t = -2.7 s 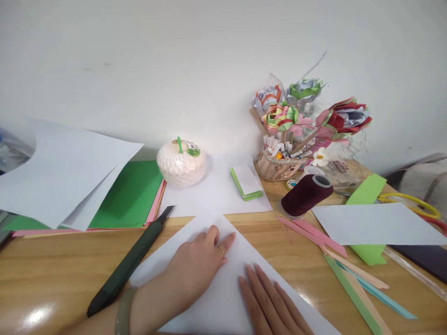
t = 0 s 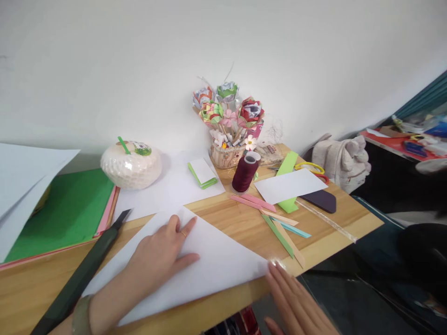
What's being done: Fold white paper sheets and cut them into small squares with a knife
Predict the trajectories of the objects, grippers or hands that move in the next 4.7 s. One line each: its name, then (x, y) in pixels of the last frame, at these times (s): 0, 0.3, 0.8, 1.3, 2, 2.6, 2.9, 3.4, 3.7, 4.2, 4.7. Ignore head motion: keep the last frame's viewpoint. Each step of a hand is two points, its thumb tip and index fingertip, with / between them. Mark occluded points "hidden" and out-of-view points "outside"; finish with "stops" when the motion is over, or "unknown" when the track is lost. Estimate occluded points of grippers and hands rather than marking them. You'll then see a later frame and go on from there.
left hand: (192, 247)/(193, 220) (192, 246)/(193, 220) (193, 252)/(195, 220) (191, 263)/(194, 226) unknown
right hand: (268, 313)/(264, 274) (240, 304)/(247, 268) (270, 293)/(260, 268) (284, 306)/(273, 299) unknown

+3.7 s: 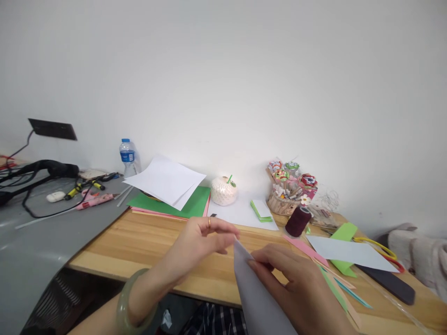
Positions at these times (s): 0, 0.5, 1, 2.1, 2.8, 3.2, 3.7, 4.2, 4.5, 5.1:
large folded white paper sheet: (257, 300) (257, 306) (255, 312) (248, 311) (250, 312) (252, 310) (252, 310) (249, 293) (246, 290) (228, 286)
left hand: (237, 234)/(238, 235) (240, 241)/(239, 248) (244, 251)/(232, 246) (240, 249)/(230, 243) (243, 252)/(234, 247) (241, 239)/(232, 243) (240, 241)/(230, 244) (216, 195)/(206, 201) (227, 198)/(216, 204) (253, 199)/(251, 208)
right hand: (254, 259)/(248, 270) (254, 259)/(250, 275) (252, 259)/(250, 276) (247, 267)/(246, 283) (248, 264)/(251, 285) (248, 268)/(249, 285) (251, 267)/(258, 289) (287, 295)/(290, 318) (275, 299)/(284, 235) (249, 243)/(239, 240)

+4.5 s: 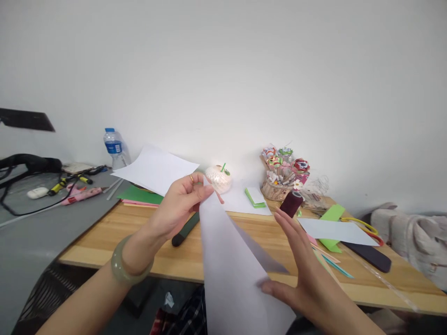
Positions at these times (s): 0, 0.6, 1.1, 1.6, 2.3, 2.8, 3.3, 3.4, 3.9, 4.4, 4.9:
large folded white paper sheet: (236, 274) (221, 269) (237, 266) (236, 262) (236, 247) (233, 245) stops
left hand: (217, 185)/(206, 191) (246, 184)/(244, 194) (235, 193)/(236, 194) (225, 252)/(230, 242) (221, 250)/(224, 246) (220, 246)/(224, 244) (220, 249)/(223, 243) (218, 247)/(222, 241) (218, 248)/(222, 240) (218, 245)/(223, 240) (219, 243)/(222, 239)
right hand: (266, 279)/(277, 219) (242, 228)/(232, 226) (241, 228)/(238, 230) (242, 245)/(237, 229) (240, 259)/(232, 234) (238, 254)/(231, 231) (237, 253)/(230, 228) (237, 252)/(230, 228) stops

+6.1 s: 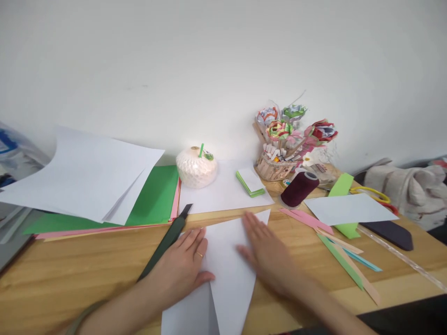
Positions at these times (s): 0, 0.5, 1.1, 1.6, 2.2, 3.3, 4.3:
large folded white paper sheet: (218, 274) (212, 285) (212, 288) (210, 288) (222, 267) (223, 269) hidden
bunch of green, peach and blue paper strips: (346, 260) (346, 260) (346, 260) (346, 260) (346, 260) (346, 260) (334, 257)
left hand: (212, 272)/(207, 241) (192, 247)/(205, 234) (191, 250)/(206, 233) (191, 249)/(206, 234) (210, 229)/(219, 216) (206, 230)/(221, 218) unknown
right hand: (238, 246)/(244, 218) (237, 246)/(232, 220) (224, 291)/(218, 247) (253, 252)/(251, 223) (249, 277)/(246, 237) outside (343, 262)/(340, 258)

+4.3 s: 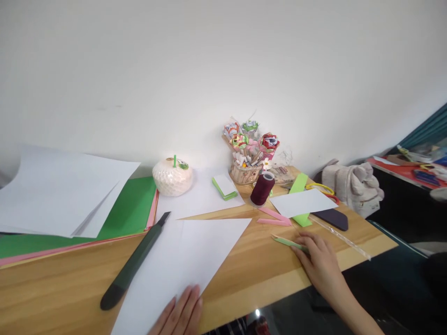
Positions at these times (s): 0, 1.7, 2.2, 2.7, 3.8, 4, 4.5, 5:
maroon thread spool: (263, 188) (263, 188) (263, 188) (263, 188) (261, 183) (230, 166) (223, 161) (226, 158)
white rectangular paper offcut: (303, 203) (300, 197) (302, 194) stops
wide light green paper strip: (299, 186) (301, 183) (285, 205) (287, 206) (287, 206) (287, 206) (287, 206) hidden
bunch of green, peach and blue paper strips: (292, 243) (201, 203) (201, 203) (201, 203) (201, 203) (201, 203) (201, 203) (192, 197)
pink paper strips: (274, 217) (274, 217) (274, 217) (274, 217) (274, 217) (274, 217) (274, 217) (205, 186)
right hand: (295, 244)/(295, 242) (299, 205)/(301, 201) (307, 192)/(311, 186) (239, 314)/(231, 279) (251, 189)/(259, 177) (222, 170)/(231, 162) (221, 166)/(227, 161) (221, 165)/(230, 158)

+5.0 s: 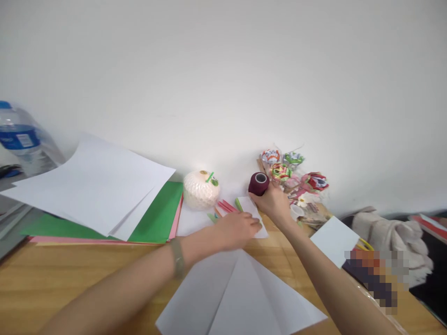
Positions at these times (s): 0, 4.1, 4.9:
large folded white paper sheet: (237, 298) (248, 308) outside
maroon thread spool: (258, 184) (261, 198) (261, 198)
bunch of green, peach and blue paper strips: (214, 216) (221, 233) (221, 233)
small stack of green and white paper pieces: (247, 207) (234, 212) (234, 212)
left hand: (248, 234)/(257, 231) outside outside
right hand: (253, 192)/(263, 186) outside unknown

